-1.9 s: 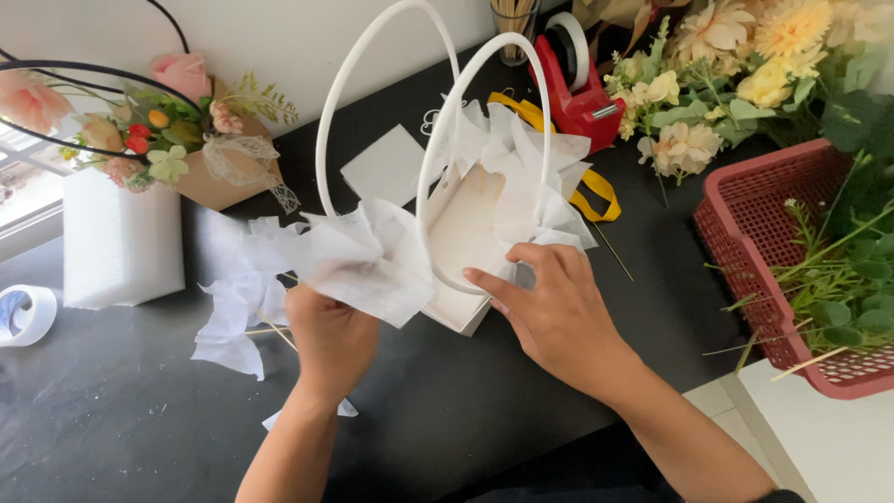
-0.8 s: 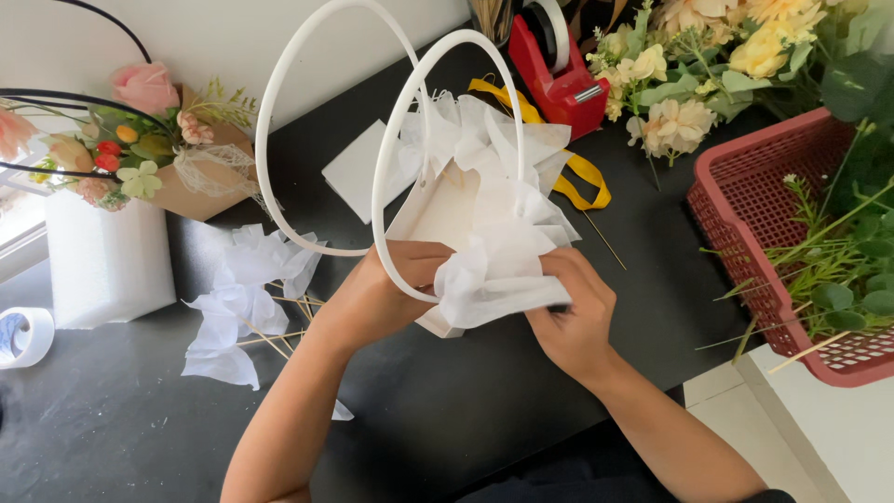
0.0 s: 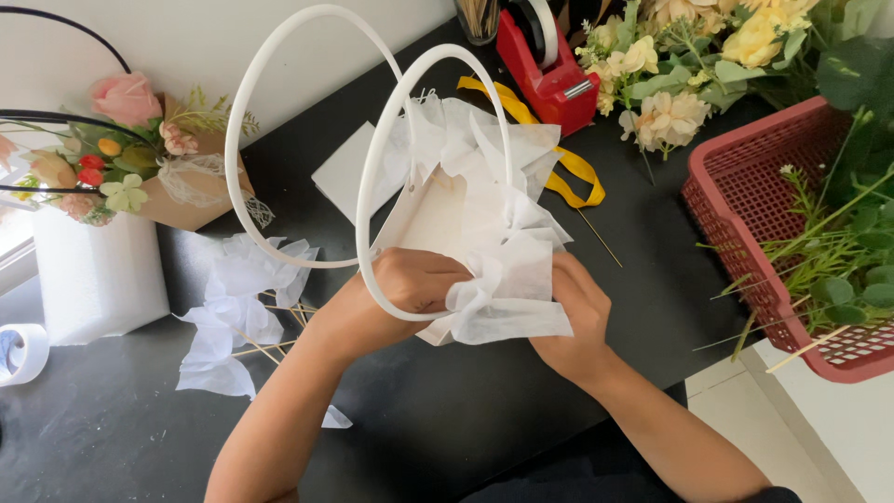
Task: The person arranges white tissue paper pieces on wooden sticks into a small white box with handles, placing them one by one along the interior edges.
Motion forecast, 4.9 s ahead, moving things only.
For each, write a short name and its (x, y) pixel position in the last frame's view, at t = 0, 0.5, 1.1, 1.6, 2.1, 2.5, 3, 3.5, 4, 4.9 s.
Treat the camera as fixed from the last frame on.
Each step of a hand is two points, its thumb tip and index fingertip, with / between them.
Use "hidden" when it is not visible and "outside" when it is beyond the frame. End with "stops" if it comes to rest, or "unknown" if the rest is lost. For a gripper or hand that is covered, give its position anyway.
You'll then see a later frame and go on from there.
small white box with handles: (440, 238) (445, 233) (434, 237) (429, 239) (427, 239) (425, 241) (428, 261) stops
white tissue piece on a stick: (503, 296) (510, 295) (483, 305) (475, 305) (471, 299) (470, 300) (467, 294) (479, 292) (474, 298) (472, 300)
left hand: (446, 291)/(444, 292) (437, 293)/(436, 298) (417, 291)/(414, 303) (410, 286)/(407, 302) (417, 289)/(428, 301) (420, 286)/(405, 298) (421, 283)/(431, 264) (408, 284)/(468, 306) (443, 278)/(447, 228) (473, 275)/(464, 254)
right hand: (504, 289)/(519, 277) (422, 369)/(419, 341) (438, 344)/(413, 330) (437, 339)/(410, 331) (436, 338)/(410, 329) (432, 349)/(413, 335) (460, 328)/(481, 302) (484, 319)/(466, 313) (551, 304)/(545, 280) (506, 273)/(493, 268)

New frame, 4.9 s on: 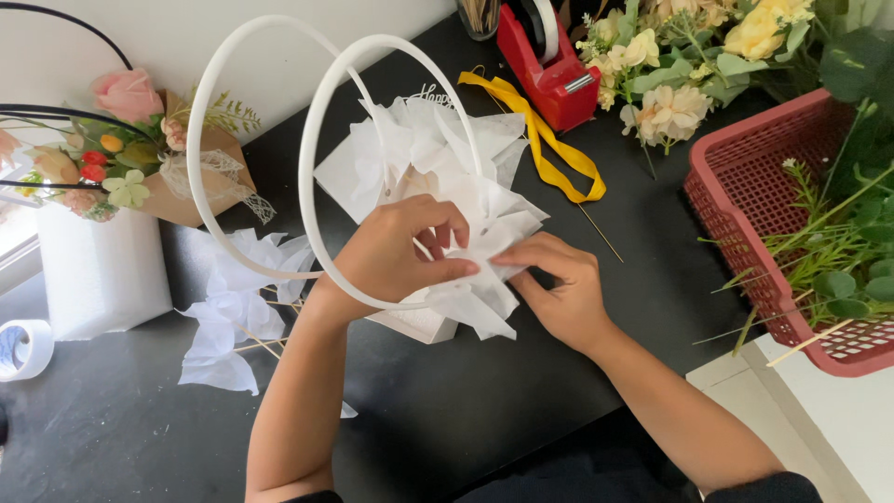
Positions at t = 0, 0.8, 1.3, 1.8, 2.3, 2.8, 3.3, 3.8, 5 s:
left hand: (473, 265)/(464, 245) (450, 238)/(448, 208) (459, 243)/(445, 208) (433, 243)/(440, 211) (412, 225)/(430, 195) (437, 241)/(460, 199) (440, 239)/(428, 200) (458, 237)/(485, 222) (459, 245)/(452, 234)
right hand: (505, 264)/(493, 259) (488, 256)/(482, 267) (486, 266)/(476, 251) (486, 273)/(477, 265) (544, 249)/(523, 224) (511, 226)/(504, 208) (519, 238)/(542, 223) (496, 265)/(490, 257) (497, 258)/(502, 252)

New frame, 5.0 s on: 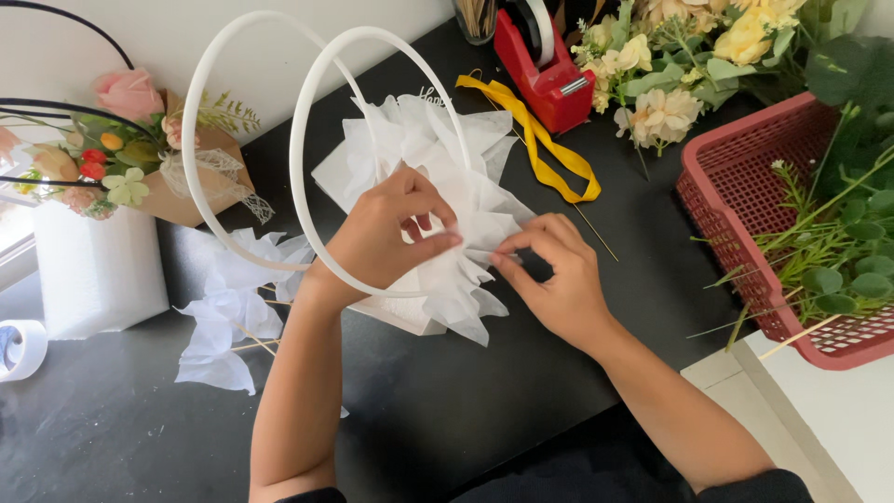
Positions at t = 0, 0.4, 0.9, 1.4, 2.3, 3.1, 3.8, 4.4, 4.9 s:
white tissue piece on a stick: (458, 296) (457, 292) (459, 293) (450, 280) (455, 286) (464, 282) stops
white tissue piece on a stick: (246, 263) (246, 263) (246, 263) (246, 263) (246, 263) (246, 263) (250, 266) (302, 342) (423, 343)
left hand: (458, 240)/(451, 229) (441, 275)/(425, 242) (461, 337)/(446, 239) (427, 264)/(443, 215) (434, 275)/(446, 249) (249, 318)/(260, 312) (296, 293)/(290, 294) (298, 356)/(271, 404) (374, 314)/(366, 347)
right hand: (495, 253)/(500, 248) (475, 308)/(476, 292) (455, 237)/(471, 255) (469, 305)/(465, 302) (479, 288)/(475, 281) (527, 316)/(528, 307) (515, 324)/(512, 317) (478, 371)/(469, 355) (436, 367)/(445, 366)

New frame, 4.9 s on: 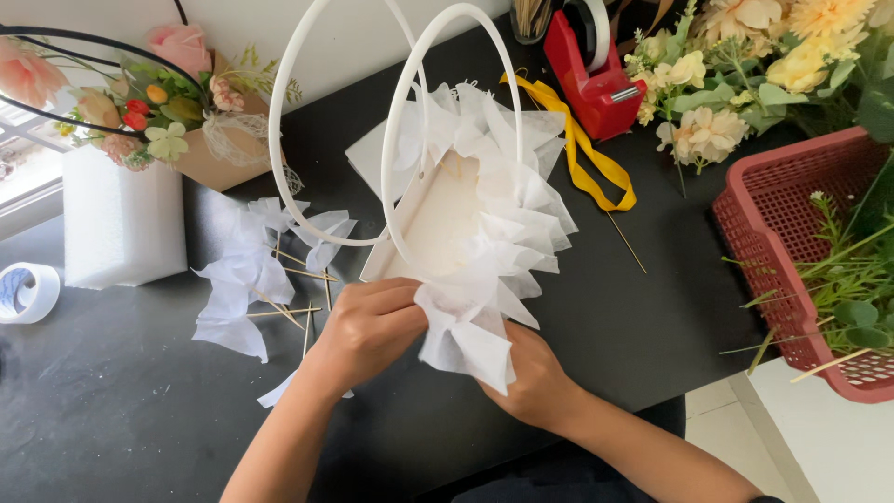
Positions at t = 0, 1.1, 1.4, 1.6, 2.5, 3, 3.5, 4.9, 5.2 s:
white tissue piece on a stick: (465, 328) (493, 318) (482, 325) (490, 318) (488, 314) (484, 310) (488, 314) (473, 320) (480, 317)
left hand: (418, 294)/(406, 326) (435, 288)/(460, 312) (439, 290)/(463, 299) (441, 288)/(463, 302) (442, 293)/(432, 303) (418, 276)/(427, 300) (464, 317)/(445, 300) (447, 300)/(458, 289) (457, 290)/(464, 292)
right hand: (470, 354)/(477, 355) (465, 339)/(458, 329) (473, 349)/(473, 351) (468, 342)/(468, 338) (470, 347)/(456, 329) (472, 348)/(458, 329) (498, 341)/(504, 304) (539, 337)/(529, 352) (467, 353)/(457, 334)

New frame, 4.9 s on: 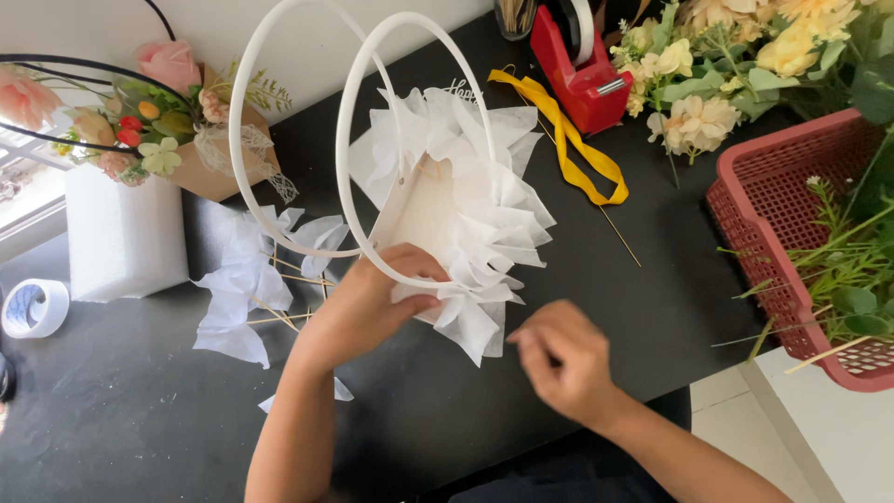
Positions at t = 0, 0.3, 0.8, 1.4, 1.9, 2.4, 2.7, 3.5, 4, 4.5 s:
left hand: (435, 299)/(445, 288) (446, 289)/(452, 290) (440, 288)/(446, 297) (440, 288)/(442, 294) (436, 248)/(462, 274) (449, 250)/(463, 231) (437, 256)/(447, 251) (413, 225)/(457, 240) (424, 205)/(454, 202) (457, 317)/(428, 287)
right hand: (526, 332)/(518, 348) (458, 351)/(446, 332) (454, 345)/(431, 321) (445, 349)/(430, 320) (498, 304)/(477, 284) (502, 266)/(506, 236) (494, 277)/(488, 269) (519, 221)/(523, 194) (519, 225)/(521, 206) (488, 331)/(479, 313)

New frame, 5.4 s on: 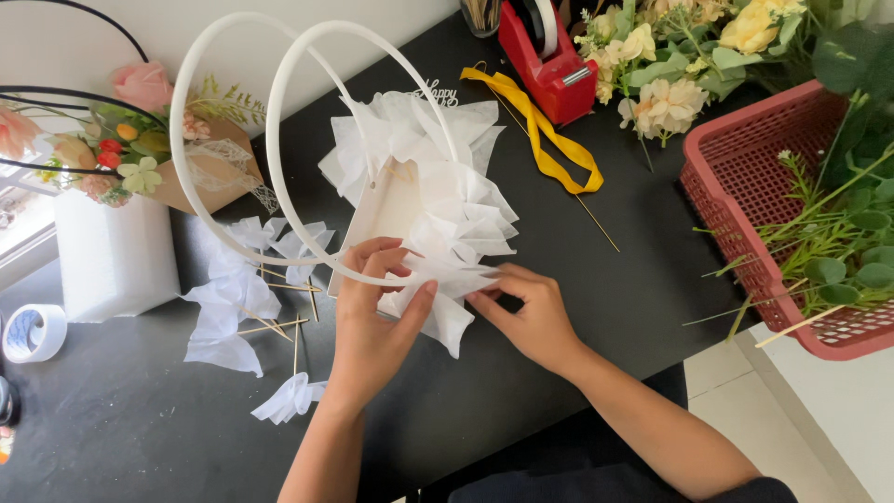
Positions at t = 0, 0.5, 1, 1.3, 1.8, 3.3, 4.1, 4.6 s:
small white box with handles: (395, 231) (395, 231) (391, 233) (390, 231) (384, 231) (444, 244) (441, 257) (441, 257)
white tissue piece on a stick: (436, 296) (437, 311) (439, 311) (441, 312) (435, 308) (549, 282) stops
white tissue piece on a stick: (303, 247) (303, 247) (303, 247) (303, 247) (303, 247) (275, 236) (513, 431) (552, 405)
left hand: (432, 286)/(412, 263) (387, 330)/(405, 284) (422, 294)/(420, 292) (410, 287)/(408, 298) (409, 291)/(417, 286) (301, 264)/(287, 256) (462, 397)/(472, 398) (484, 365)/(494, 359)
right hand: (467, 296)/(472, 297) (515, 284)/(520, 292) (434, 396)/(407, 372) (418, 365)/(406, 326) (415, 351)/(404, 317) (524, 308)/(520, 299) (524, 447)/(541, 415) (529, 435)/(550, 431)

